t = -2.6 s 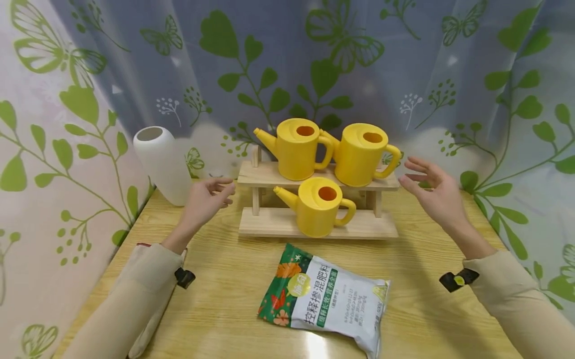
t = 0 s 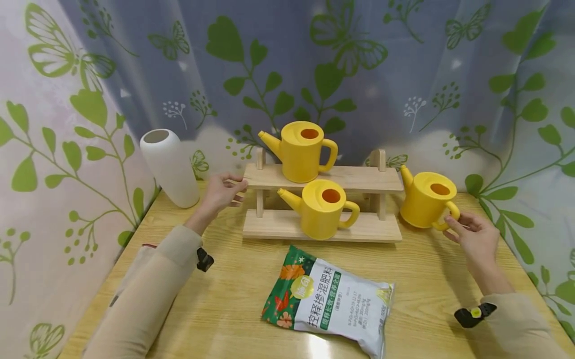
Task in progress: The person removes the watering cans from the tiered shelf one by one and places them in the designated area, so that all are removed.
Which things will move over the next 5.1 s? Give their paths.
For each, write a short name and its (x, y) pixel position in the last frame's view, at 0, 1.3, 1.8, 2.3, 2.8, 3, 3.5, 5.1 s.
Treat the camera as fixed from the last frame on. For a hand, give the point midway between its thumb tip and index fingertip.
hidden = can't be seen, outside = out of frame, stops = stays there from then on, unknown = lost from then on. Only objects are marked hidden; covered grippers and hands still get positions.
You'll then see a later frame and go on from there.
yellow watering can: (322, 209) (322, 209) (322, 209) (321, 210) (345, 213) (371, 213) (459, 189) (468, 204)
right hand: (438, 212) (393, 198) (352, 206) (346, 210) (372, 215) (399, 218) (484, 202) (476, 214)

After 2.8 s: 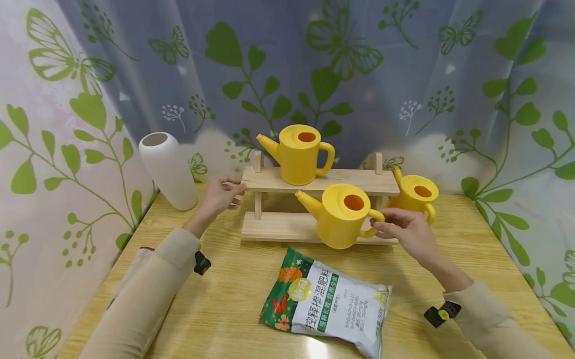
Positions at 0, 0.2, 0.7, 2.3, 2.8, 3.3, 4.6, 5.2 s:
yellow watering can: (342, 215) (368, 215) (454, 191) (463, 206) stops
yellow watering can: (299, 155) (299, 155) (299, 155) (299, 155) (299, 155) (299, 155) (307, 158) (374, 174)
right hand: (369, 217) (395, 220) (479, 204) (472, 216) (466, 193) (380, 168) (331, 160) (398, 186)

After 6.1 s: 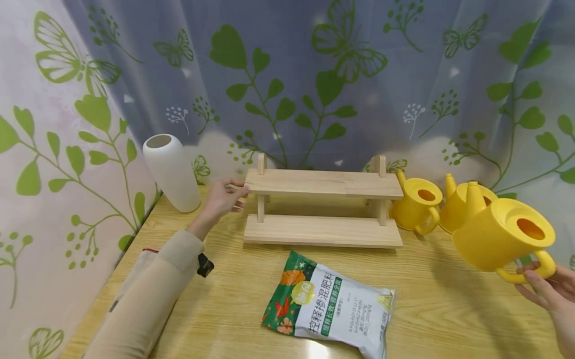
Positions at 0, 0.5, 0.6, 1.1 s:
yellow watering can: (499, 235) (477, 262) (477, 262) hidden
right hand: (512, 259) (490, 274) (489, 275) unknown

